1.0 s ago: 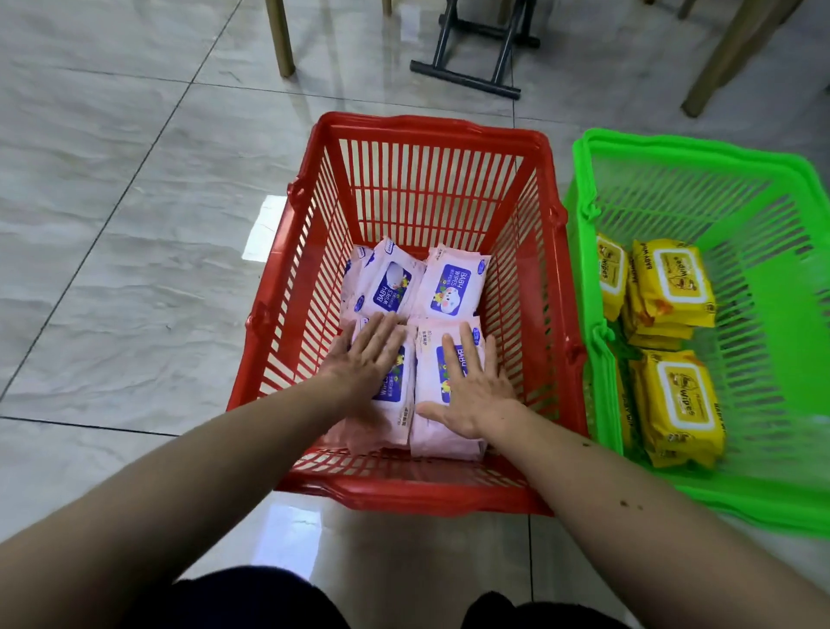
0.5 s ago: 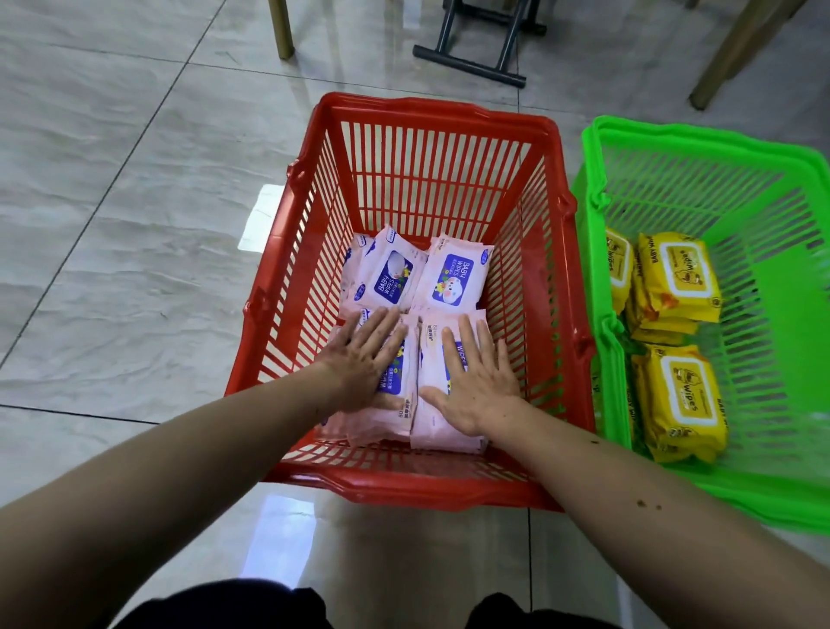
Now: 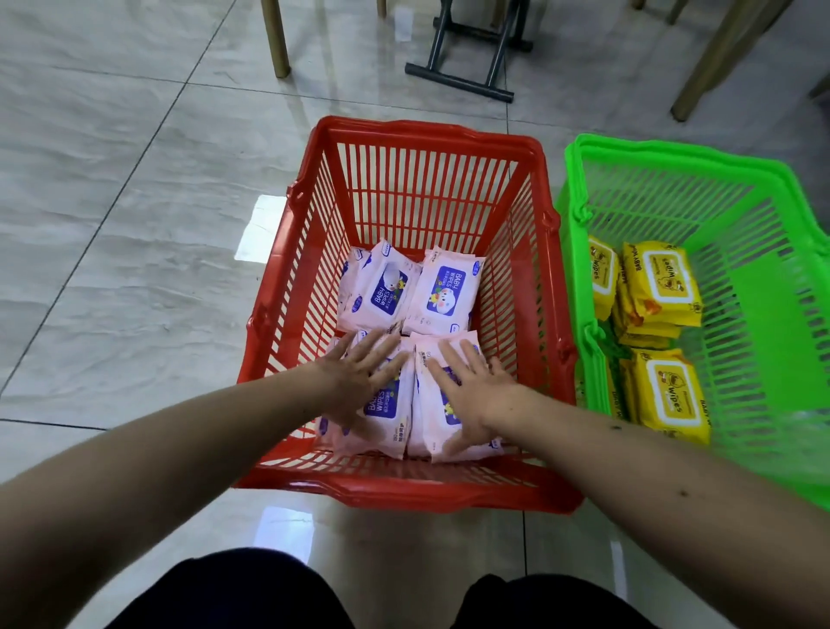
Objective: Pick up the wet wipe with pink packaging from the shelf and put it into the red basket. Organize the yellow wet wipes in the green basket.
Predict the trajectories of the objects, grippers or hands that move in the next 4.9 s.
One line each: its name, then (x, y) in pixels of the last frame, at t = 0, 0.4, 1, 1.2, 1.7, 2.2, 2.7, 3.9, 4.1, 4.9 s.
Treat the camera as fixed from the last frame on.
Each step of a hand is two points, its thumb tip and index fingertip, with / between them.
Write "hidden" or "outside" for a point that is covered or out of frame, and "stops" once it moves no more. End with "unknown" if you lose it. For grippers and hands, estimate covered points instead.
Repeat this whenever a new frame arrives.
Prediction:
left hand: (381, 431)/(406, 351) (407, 322)/(405, 275) (411, 292)/(348, 261) (398, 277)/(358, 274) (384, 265)/(362, 261) (402, 265)/(381, 272) (391, 259)/(371, 266) (399, 326)/(398, 250) (389, 313)/(399, 246) (666, 268)/(664, 194)
right hand: (441, 446)/(428, 352) (426, 302)/(451, 266) (435, 282)/(481, 273) (441, 280)/(469, 289) (443, 277)/(460, 283) (440, 277)/(459, 280) (447, 277)/(469, 280) (406, 311)/(437, 255) (426, 299)/(447, 261) (701, 274)/(712, 256)

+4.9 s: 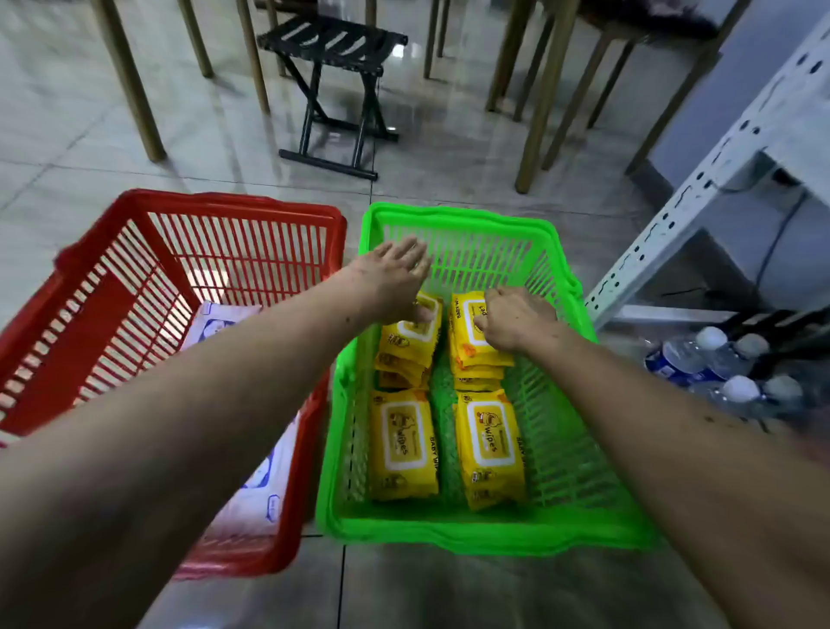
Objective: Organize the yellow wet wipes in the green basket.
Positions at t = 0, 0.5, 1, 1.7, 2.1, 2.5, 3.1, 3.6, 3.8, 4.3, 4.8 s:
yellow wipes pack: (489, 442) (489, 442) (489, 442) (489, 442) (489, 442) (489, 441) (482, 441) (474, 437) (474, 435) (476, 434) (483, 436)
left hand: (432, 311)/(428, 248) (440, 344)/(429, 297) (433, 323)/(407, 295) (439, 320)/(422, 292) (438, 352)/(418, 309) (444, 423)/(391, 358) (422, 437)/(377, 394) (434, 423)/(401, 412) (436, 408)/(402, 394) (441, 463)/(438, 393) (438, 484)/(444, 412)
right hand: (476, 316)/(492, 299) (455, 319)/(458, 295) (456, 320)/(506, 303) (457, 317)/(465, 293) (454, 342)/(476, 309) (459, 401)/(505, 357) (465, 426)/(504, 408) (461, 422)/(497, 411) (464, 418)/(504, 407) (444, 462)/(459, 395) (471, 483)/(463, 416)

